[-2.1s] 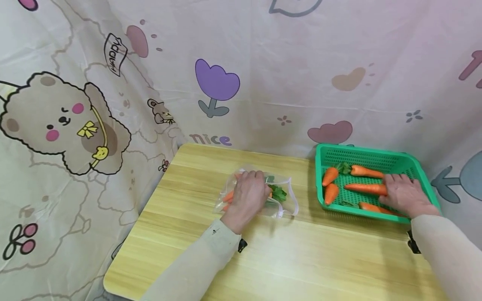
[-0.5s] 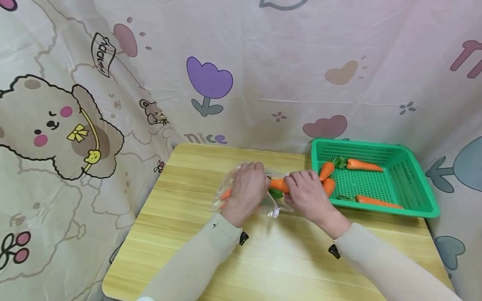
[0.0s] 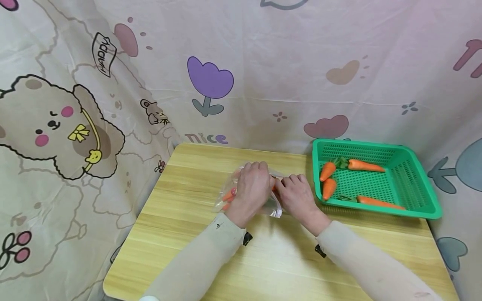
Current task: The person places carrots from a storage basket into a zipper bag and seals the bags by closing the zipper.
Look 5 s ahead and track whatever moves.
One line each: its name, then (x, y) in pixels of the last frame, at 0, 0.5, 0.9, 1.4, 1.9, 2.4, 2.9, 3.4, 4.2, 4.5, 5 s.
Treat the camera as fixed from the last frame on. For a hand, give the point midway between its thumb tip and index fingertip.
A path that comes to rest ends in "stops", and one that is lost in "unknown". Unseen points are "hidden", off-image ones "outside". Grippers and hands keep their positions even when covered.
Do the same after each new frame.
clear zipper bag: (251, 192) (255, 192) (261, 191) (258, 195) (256, 201) stops
left hand: (262, 177) (254, 172) (247, 169) (253, 182) (254, 180) (258, 183) (258, 185) stops
right hand: (273, 187) (277, 191) (287, 203) (278, 189) (277, 194) (283, 199) (287, 195) (332, 171) (375, 164) (371, 166) (371, 175)

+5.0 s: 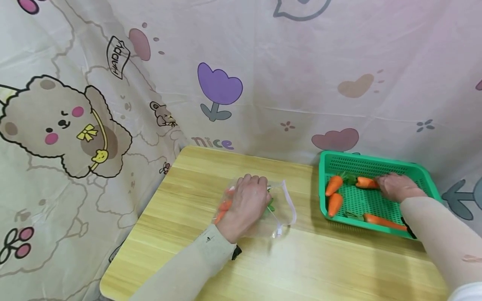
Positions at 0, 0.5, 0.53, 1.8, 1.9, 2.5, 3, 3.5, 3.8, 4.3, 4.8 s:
carrot with green top: (370, 183) (378, 198) (378, 198) (377, 193) (378, 193) (376, 187) (346, 185) (295, 207) (276, 214) (262, 220) (258, 220)
right hand: (380, 190) (385, 197) (385, 198) (385, 197) (386, 196) (388, 193) (360, 190) (301, 207) (281, 212) (278, 211) (294, 219)

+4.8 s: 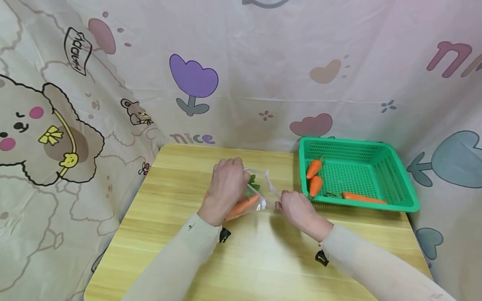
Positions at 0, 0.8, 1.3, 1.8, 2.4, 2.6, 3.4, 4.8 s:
carrot with green top: (241, 208) (249, 216) (247, 216) (246, 213) (245, 211) stops
carrot with green stalk: (362, 198) (362, 198) (362, 198) (362, 198) (362, 198) (360, 196) (352, 190) (360, 186)
left hand: (237, 176) (248, 179) (240, 181) stops
right hand: (278, 206) (281, 197) (282, 196) (285, 197) (309, 190) (335, 187) (355, 194) (367, 186)

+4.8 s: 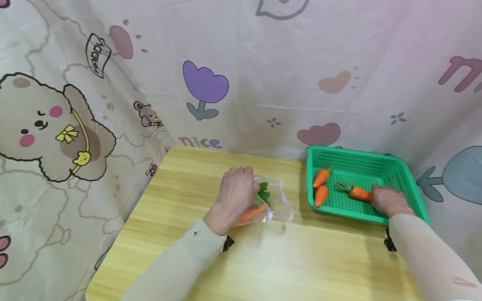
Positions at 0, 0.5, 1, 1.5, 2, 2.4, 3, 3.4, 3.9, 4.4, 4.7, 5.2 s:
carrot with green stalk: (367, 196) (361, 189) (360, 188) (362, 188) (365, 179) (343, 175) (297, 193) (268, 200) (249, 207) (246, 202) (253, 208) (249, 207)
left hand: (246, 186) (245, 183) (244, 183) (243, 183) (242, 182) (241, 181) (244, 186) (247, 181) (244, 179) (236, 174) (246, 185) (233, 181)
right hand: (375, 197) (366, 197) (365, 197) (367, 196) (372, 187) (354, 182) (308, 198) (277, 200) (256, 205) (284, 211) (275, 200) (273, 190)

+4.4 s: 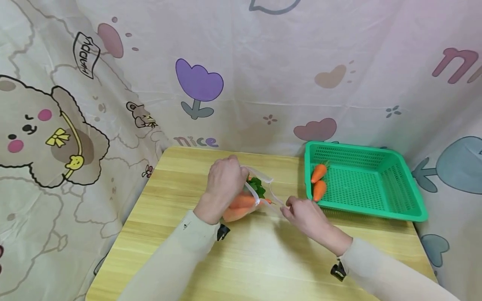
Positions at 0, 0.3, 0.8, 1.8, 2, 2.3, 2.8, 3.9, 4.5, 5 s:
orange carrot: (319, 172) (319, 172) (319, 172) (319, 172) (319, 172) (319, 172) (319, 172) (316, 175) (329, 175) (334, 180)
left hand: (233, 173) (245, 184) (231, 180) (243, 180) stops
right hand: (283, 209) (273, 198) (271, 187) (286, 198) (300, 191) (329, 174) (337, 166) (318, 173) (337, 180) (350, 189)

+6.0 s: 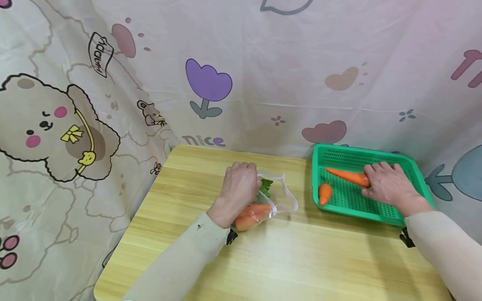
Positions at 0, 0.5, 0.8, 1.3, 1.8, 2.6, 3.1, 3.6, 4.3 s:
orange carrot: (350, 176) (340, 170) (313, 180) (286, 192) (274, 198) (258, 206) stops
right hand: (363, 186) (358, 179) (330, 185) (301, 191) (286, 195) (267, 197) (288, 192) (330, 179) (329, 191)

